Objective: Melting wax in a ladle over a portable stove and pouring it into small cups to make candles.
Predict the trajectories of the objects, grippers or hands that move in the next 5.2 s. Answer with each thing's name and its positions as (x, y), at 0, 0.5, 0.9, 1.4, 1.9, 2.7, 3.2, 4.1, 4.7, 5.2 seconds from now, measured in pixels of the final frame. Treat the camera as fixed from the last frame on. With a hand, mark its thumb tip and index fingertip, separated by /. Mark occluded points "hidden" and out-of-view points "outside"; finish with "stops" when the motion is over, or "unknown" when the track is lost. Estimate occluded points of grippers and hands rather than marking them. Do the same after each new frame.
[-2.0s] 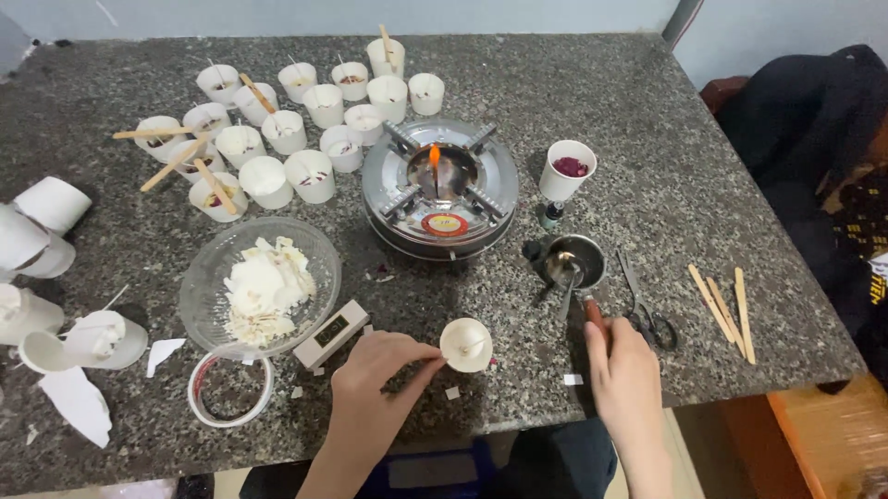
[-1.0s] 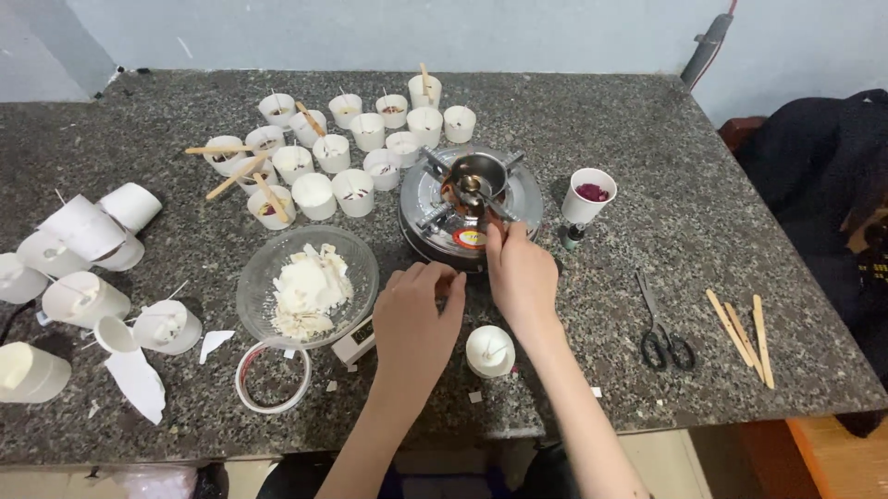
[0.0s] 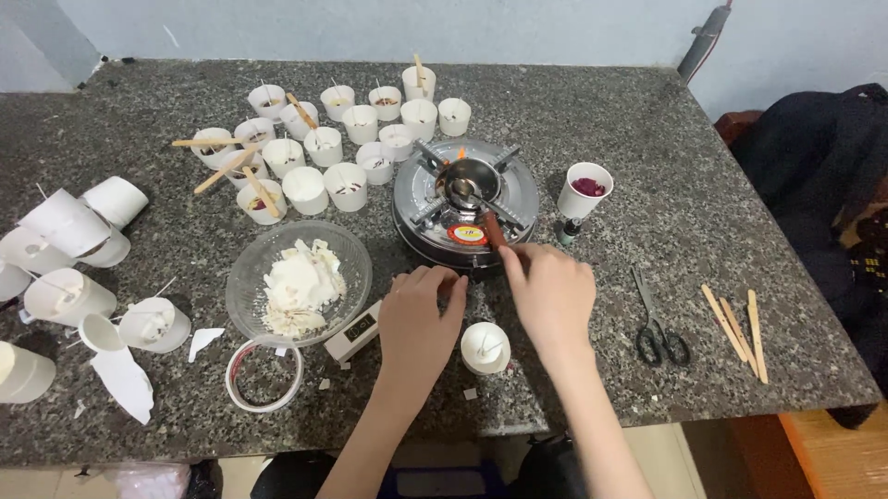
metal spoon: (483, 205) (491, 203) (536, 164) (366, 283) (342, 289) (342, 291) (384, 241) (509, 175) (387, 281) (381, 295)
clear bowl of wax flakes: (298, 283) (298, 283) (298, 283) (303, 283) (305, 283) (302, 287) (308, 283) (331, 277) stops
left hand: (460, 276)/(458, 286) (379, 340)/(372, 325) (329, 358)/(257, 310) (320, 349)/(265, 303) (303, 352)/(277, 320) (306, 349)/(269, 302) (305, 349)/(284, 340) (327, 345)/(303, 330) (334, 345)/(300, 308) (334, 347)/(314, 316)
right hand: (503, 249)/(513, 257) (512, 201)/(527, 213) (567, 154)/(547, 157) (368, 274)/(365, 276) (354, 264)/(348, 286) (360, 264)/(350, 288) (428, 220)/(410, 232) (544, 176)/(528, 176) (405, 256)/(403, 275) (396, 262)/(395, 298)

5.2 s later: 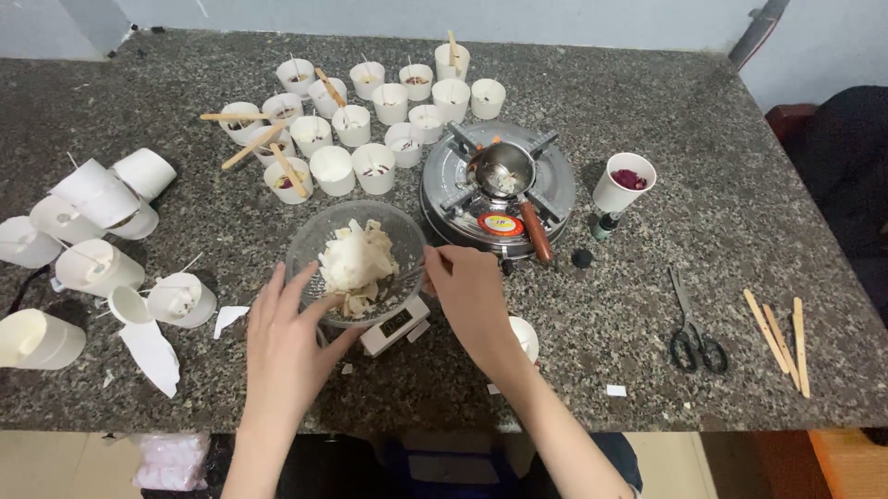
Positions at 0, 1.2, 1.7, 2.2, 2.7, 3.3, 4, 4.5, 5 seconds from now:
metal spoon: (409, 284) (427, 245) (555, 160) (548, 174) (554, 173) (559, 174) stops
left hand: (358, 333)/(339, 301) (370, 316)/(374, 265) (498, 196)/(503, 164) (440, 225)/(434, 229) (440, 267)/(433, 269) (458, 259)/(438, 276) (501, 159)/(490, 167) (445, 223)/(462, 224) (459, 217)/(447, 229)
right hand: (426, 250)/(423, 288) (449, 224)/(440, 235) (587, 145)/(571, 156) (566, 169)/(556, 175) (584, 176)/(573, 175) (596, 178)/(583, 178) stops

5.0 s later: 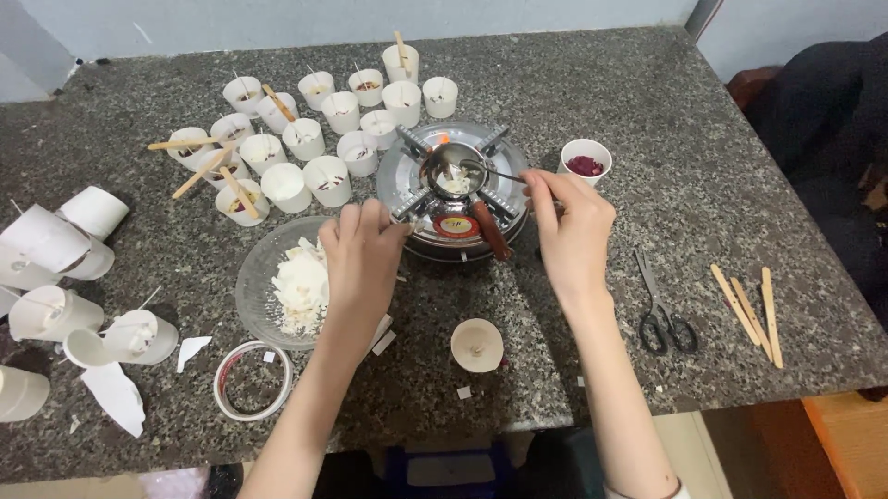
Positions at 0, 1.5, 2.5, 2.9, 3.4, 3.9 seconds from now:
small metal ladle with wooden handle: (457, 172) (458, 170) (455, 146) (446, 158) (454, 159) (456, 162)
metal spoon: (502, 175) (514, 178) (498, 155) (486, 157) (487, 155) (494, 164)
left hand: (409, 225)/(397, 238) (500, 245)/(463, 231) (427, 215)/(409, 210) (421, 221)/(407, 215) (426, 223)/(411, 217) (426, 227)/(412, 220)
right hand: (533, 174)/(523, 176) (550, 178)/(538, 180) (534, 145)/(518, 149) (516, 139)/(497, 157) (508, 151)/(500, 155) (531, 143)/(512, 157)

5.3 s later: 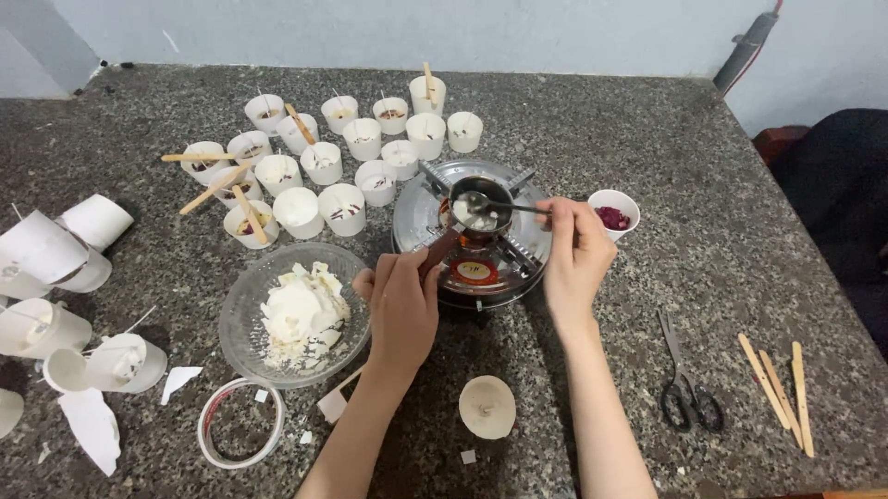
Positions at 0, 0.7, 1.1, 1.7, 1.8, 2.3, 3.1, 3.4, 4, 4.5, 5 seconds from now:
metal spoon: (516, 208) (511, 215) (520, 209) (514, 211) (508, 216) (499, 219) (513, 224) (518, 207) (497, 227) (500, 234) (516, 211)
right hand: (561, 200)/(539, 207) (536, 208)/(522, 212) (561, 166)/(538, 192) (553, 212)/(525, 217) (550, 212)/(523, 221) (533, 216)/(511, 225) (558, 195)/(530, 218) (562, 197)/(534, 210) (523, 221)/(507, 227) (533, 231)/(510, 238) (557, 208)/(533, 220)

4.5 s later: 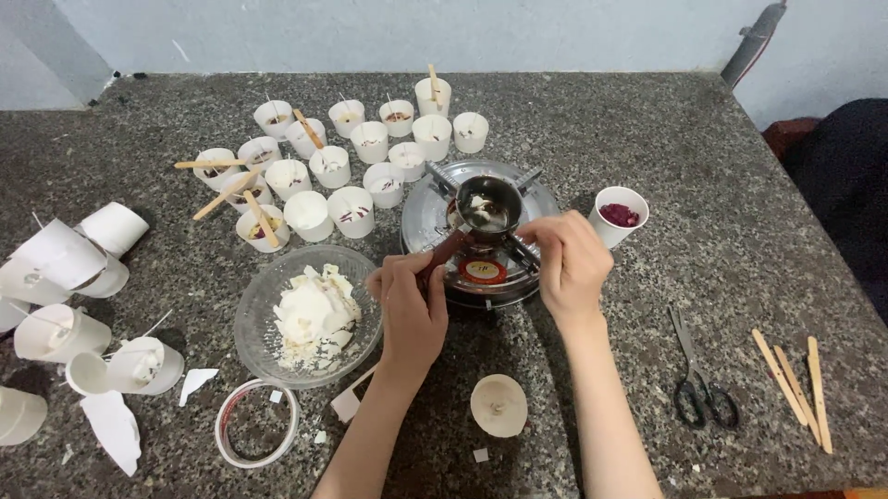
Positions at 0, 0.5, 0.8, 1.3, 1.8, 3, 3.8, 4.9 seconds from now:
metal spoon: (509, 231) (525, 209) (522, 218) (520, 215) (516, 228) (531, 199) (533, 201) (522, 223)
right hand: (542, 228)/(519, 236) (566, 204)/(542, 217) (575, 193)/(541, 214) (546, 216)/(530, 221) (568, 215)/(539, 230) (577, 200)/(545, 209) (586, 194)/(552, 208) (586, 209)/(549, 223)

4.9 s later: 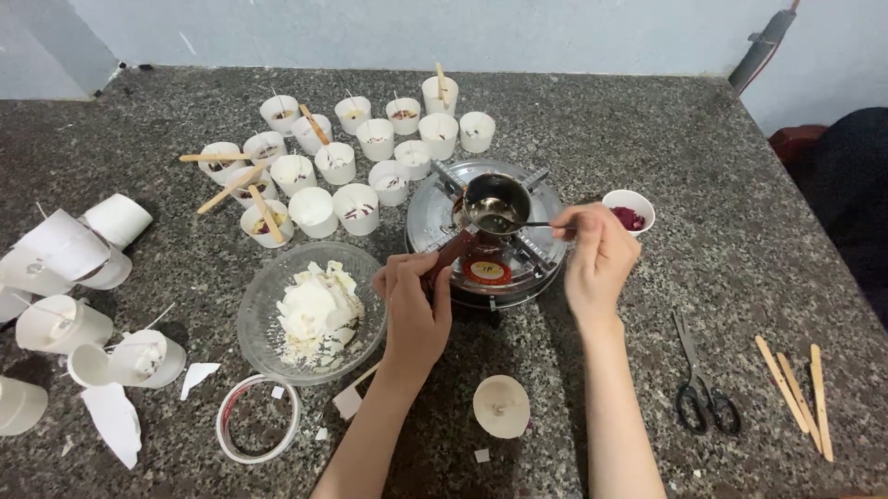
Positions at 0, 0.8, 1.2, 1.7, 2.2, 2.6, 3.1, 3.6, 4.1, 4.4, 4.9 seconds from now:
metal spoon: (529, 225) (527, 213) (537, 204) (523, 219) (522, 227) (512, 232) (520, 223) (519, 231) (526, 213) (534, 218) (522, 219)
right hand: (594, 212)/(555, 225) (577, 193)/(546, 211) (575, 216)/(549, 216) (555, 225)/(534, 228) (554, 232)/(532, 233) (539, 230)/(523, 233) (546, 228)/(534, 232) (549, 237)/(523, 235) (555, 219)/(539, 223) (587, 203)/(553, 217) (558, 204)/(539, 217)

